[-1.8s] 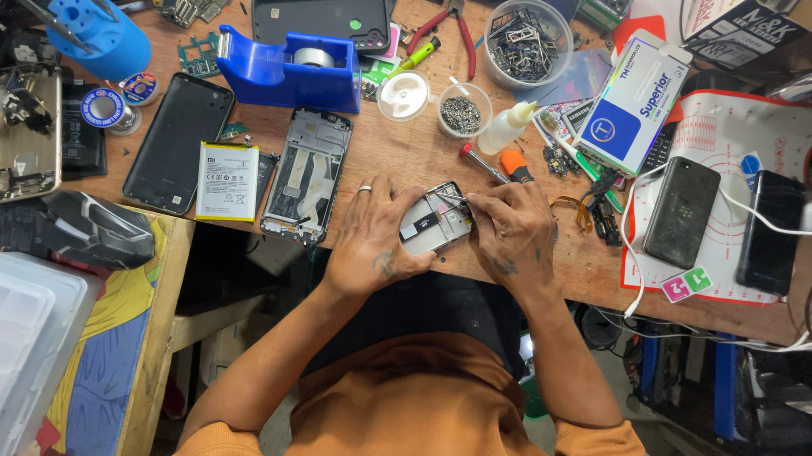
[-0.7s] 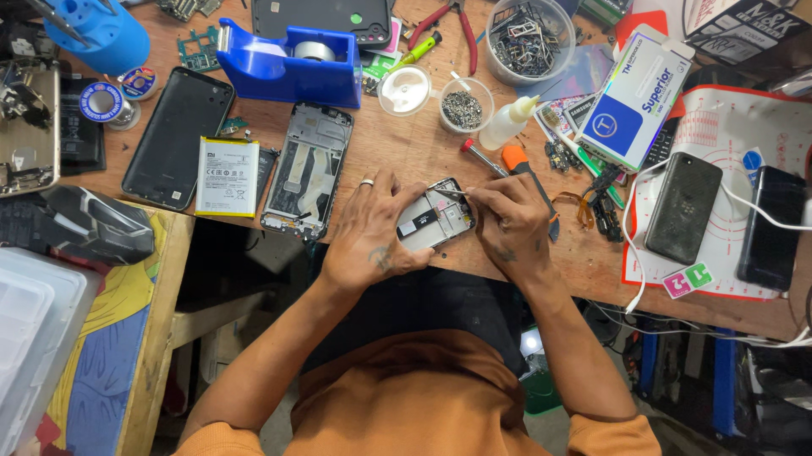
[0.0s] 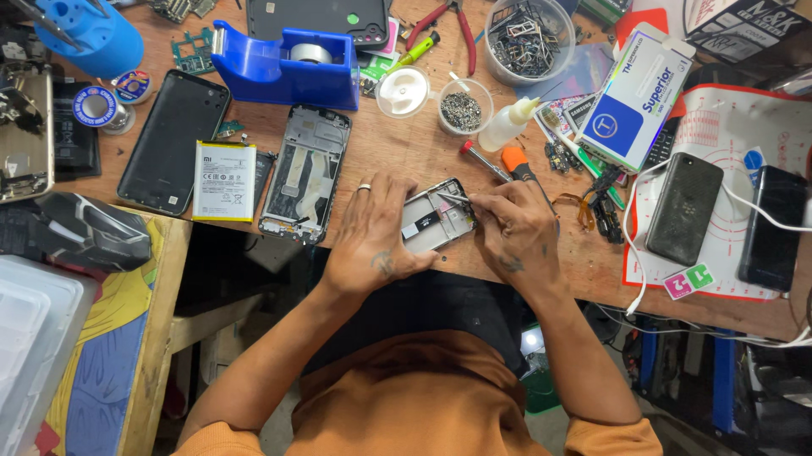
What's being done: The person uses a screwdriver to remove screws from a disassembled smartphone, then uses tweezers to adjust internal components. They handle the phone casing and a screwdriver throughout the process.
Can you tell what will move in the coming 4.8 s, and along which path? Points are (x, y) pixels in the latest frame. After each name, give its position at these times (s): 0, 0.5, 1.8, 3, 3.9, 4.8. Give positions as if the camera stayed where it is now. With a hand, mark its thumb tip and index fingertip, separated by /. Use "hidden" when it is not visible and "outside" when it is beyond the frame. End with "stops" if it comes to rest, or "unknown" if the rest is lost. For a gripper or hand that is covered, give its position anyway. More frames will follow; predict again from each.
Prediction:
disassembled smartphone with black screen and silver inner frame: (426, 222) (425, 222) (424, 222) (428, 223) (437, 230) (457, 217)
metal tweezers: (466, 199) (464, 198) (458, 199) (483, 223) (462, 229) (472, 220)
left hand: (435, 258)/(410, 185) (437, 259)/(415, 199) (436, 260)/(413, 200) (427, 190)/(419, 184) (437, 215)/(445, 199) (457, 247)/(453, 192)
right hand: (480, 209)/(475, 196) (475, 206)/(472, 194) (470, 207)/(465, 195) (479, 228)/(482, 214) (458, 245)/(455, 246) (463, 242)/(456, 231)

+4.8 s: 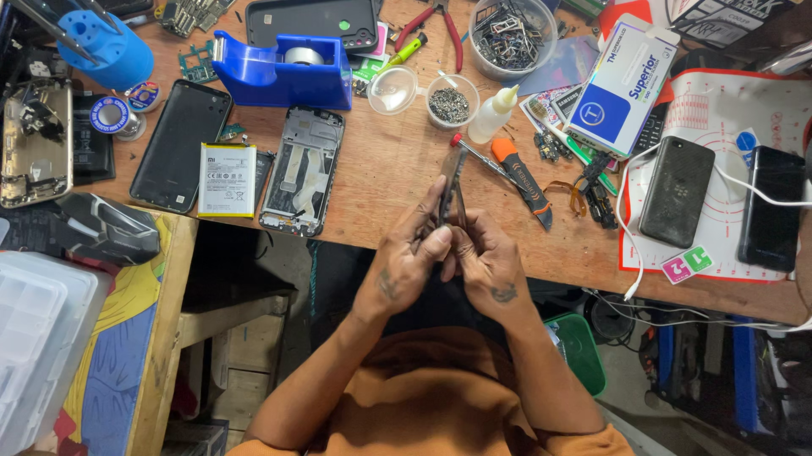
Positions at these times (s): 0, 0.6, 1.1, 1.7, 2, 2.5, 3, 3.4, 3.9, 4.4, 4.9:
disassembled smartphone with black screen and silver inner frame: (445, 206) (431, 212) (432, 212) (441, 211) (441, 210) (431, 215) (414, 216) (406, 202) (388, 189) (410, 187) (417, 205)
left hand: (446, 235)/(441, 183) (427, 224)/(433, 180) (429, 225)/(434, 181) (441, 231)/(442, 183) (442, 233)/(441, 181) (426, 229)/(433, 182) (388, 220)/(422, 193) (360, 203)/(415, 188) (381, 198)/(375, 159) (369, 176)/(381, 177) (352, 172)/(358, 169)
right hand: (452, 230)/(445, 221) (482, 230)/(469, 211) (484, 231)/(468, 211) (470, 237)/(453, 207) (466, 235)/(454, 206) (459, 230)/(452, 205) (468, 222)/(469, 202) (455, 202)/(453, 187) (422, 267)/(440, 231) (447, 238)/(442, 219) (462, 236)/(456, 209)

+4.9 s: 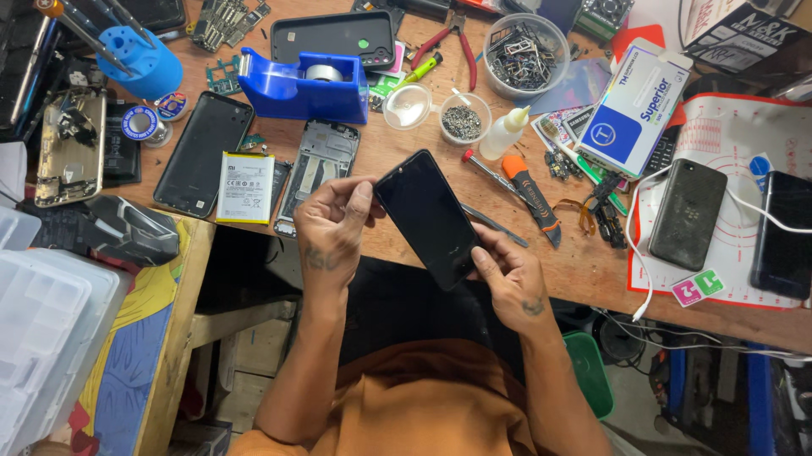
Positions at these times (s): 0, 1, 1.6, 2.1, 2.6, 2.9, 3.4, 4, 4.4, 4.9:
disassembled smartphone with black screen and silver inner frame: (429, 219) (448, 257) (451, 258) (452, 256) (457, 257) (455, 258) (448, 256) (449, 243) (448, 242) (439, 249)
left hand: (368, 184)/(374, 182) (386, 251)/(386, 253) (391, 256)/(392, 255) (392, 254)/(394, 254) (396, 258)/(395, 261) (397, 261)/(394, 263) (393, 249)/(393, 254) (389, 253)/(393, 240) (394, 256)/(397, 237) (390, 237)/(390, 222)
right hand: (472, 251)/(467, 225) (467, 296)/(463, 220) (474, 295)/(469, 221) (475, 291)/(471, 219) (476, 294)/(473, 221) (476, 295)/(469, 221) (469, 294)/(469, 221) (456, 288)/(470, 212) (452, 291)/(469, 214) (436, 298)/(467, 232)

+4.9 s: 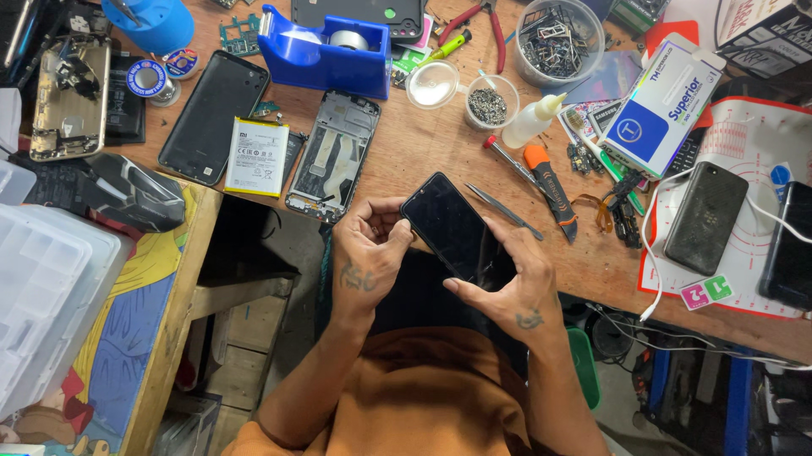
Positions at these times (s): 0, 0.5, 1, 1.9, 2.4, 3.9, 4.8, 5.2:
disassembled smartphone with black screen and silver inner frame: (457, 234) (462, 222) (420, 209) (425, 207) (414, 192) stops
orange and black utility knife: (552, 191) (552, 191) (552, 191) (576, 190) (612, 197) (574, 264) (556, 285) (554, 283)
red-capped precision screwdriver: (516, 166) (516, 166) (516, 166) (541, 168) (516, 175) stops
left hand: (408, 218)/(409, 203) (413, 221)/(415, 198) (407, 213)/(416, 211) (410, 201)/(414, 209) (412, 195)/(408, 190) (400, 190)/(419, 185) (405, 195)/(422, 189) (408, 200)/(425, 190)
right hand: (450, 284)/(486, 219) (443, 269)/(490, 210) (498, 234)/(514, 204) (589, 210)/(591, 206) (585, 230)/(598, 210) (528, 256)/(512, 239) (491, 283)/(477, 258) (492, 283)/(476, 260)

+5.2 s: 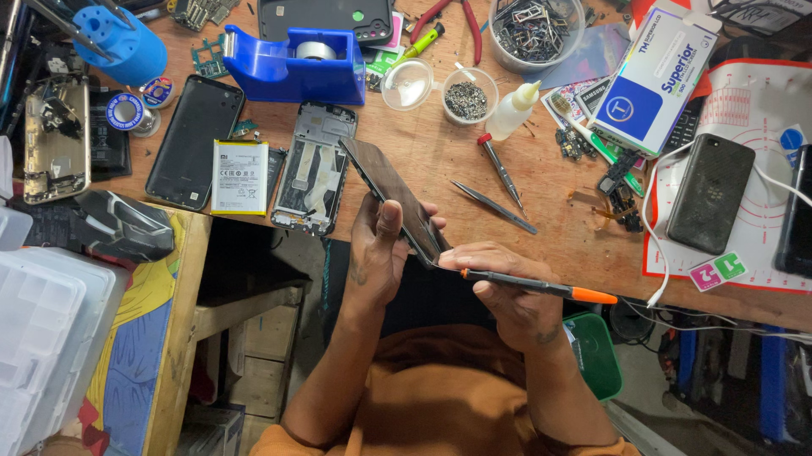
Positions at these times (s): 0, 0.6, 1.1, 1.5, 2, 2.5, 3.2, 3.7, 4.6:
disassembled smartphone with black screen and silver inner frame: (395, 201) (393, 201) (393, 202) (391, 203) (388, 203) (383, 200) (378, 203) (384, 204) (394, 205)
orange and black utility knife: (534, 285) (534, 291) (536, 292) (532, 303) (525, 319) (500, 334) (508, 331) (532, 302) (532, 292)
left hand: (387, 210)/(410, 195) (389, 209)/(406, 193) (399, 215)/(410, 194) (378, 216)/(409, 197) (387, 221)/(401, 193) (385, 216)/(387, 186) (390, 220)/(384, 186) (403, 225)/(385, 185) (375, 225)/(412, 198)
right hand: (476, 288)/(460, 265) (471, 287)/(459, 263) (475, 284)/(465, 264) (468, 298)/(458, 276) (457, 299)/(452, 276) (444, 290)/(447, 270) (449, 294)/(452, 271) (467, 284)/(462, 264) (462, 286)/(457, 268)

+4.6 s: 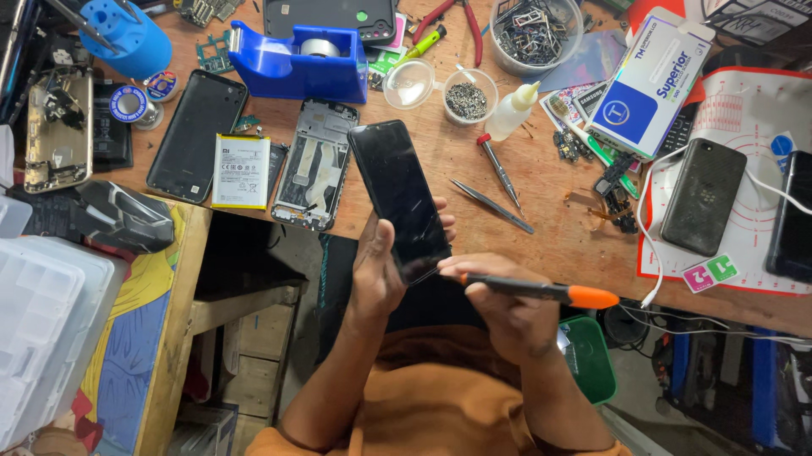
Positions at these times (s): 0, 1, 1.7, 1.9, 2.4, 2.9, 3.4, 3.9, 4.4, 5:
disassembled smartphone with black screen and silver inner frame: (400, 201) (425, 251) (421, 259) (420, 260) (427, 274) (426, 275) (424, 276) (420, 278) (419, 238) (416, 255)
orange and black utility knife: (535, 290) (577, 187) (559, 185) (552, 192) (550, 152) (554, 222) (545, 227) (533, 144) (478, 87) (460, 108)
left hand: (380, 220)/(417, 194) (380, 256)/(438, 251) (388, 267)/(436, 274) (386, 268)/(433, 273) (388, 274)/(440, 289) (392, 284)/(441, 286) (393, 283)/(439, 285) (380, 281)/(437, 276) (408, 222)/(440, 214) (403, 233)/(430, 221)
right hand: (466, 282)/(461, 265) (494, 196)/(502, 180) (486, 197)/(492, 183) (479, 202)/(483, 187) (491, 204)/(491, 183) (482, 217)/(490, 202) (475, 218)/(482, 205) (478, 208)/(481, 163) (445, 159)/(448, 109) (442, 161)/(436, 124)

